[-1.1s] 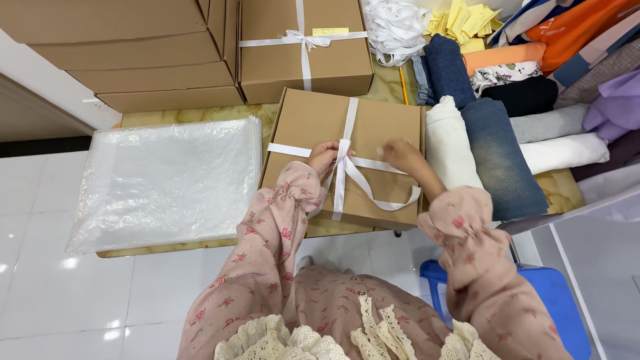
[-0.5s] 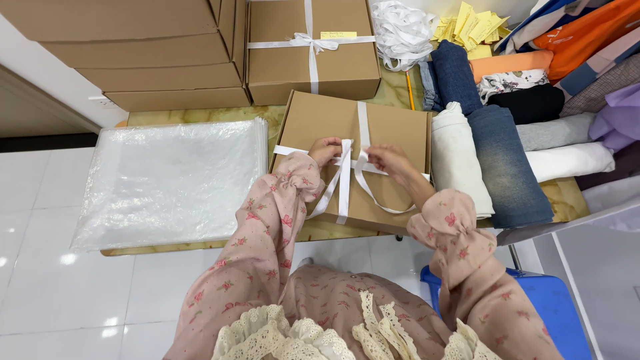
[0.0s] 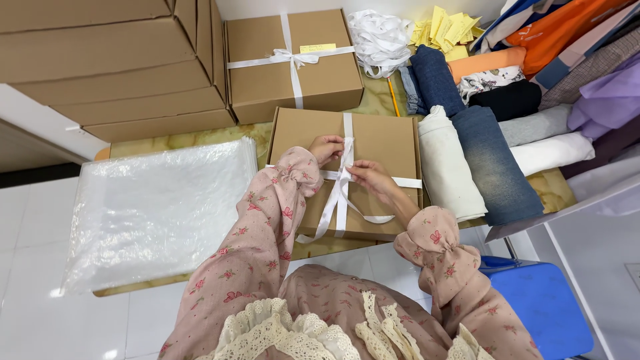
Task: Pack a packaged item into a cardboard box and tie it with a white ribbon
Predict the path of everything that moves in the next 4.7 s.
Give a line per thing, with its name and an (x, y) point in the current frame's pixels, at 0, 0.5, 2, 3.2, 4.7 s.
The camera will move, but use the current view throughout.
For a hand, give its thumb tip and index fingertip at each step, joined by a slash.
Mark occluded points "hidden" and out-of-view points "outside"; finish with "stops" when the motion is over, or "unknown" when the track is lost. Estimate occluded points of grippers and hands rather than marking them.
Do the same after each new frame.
left hand: (347, 146)/(347, 143) (313, 85)/(308, 83) (349, 149)/(347, 150) (348, 145)/(347, 148) (341, 145)/(340, 146)
right hand: (345, 167)/(346, 166) (353, 166)/(353, 167) (351, 166)/(350, 167) (337, 189)/(332, 174) (398, 168)/(409, 144)

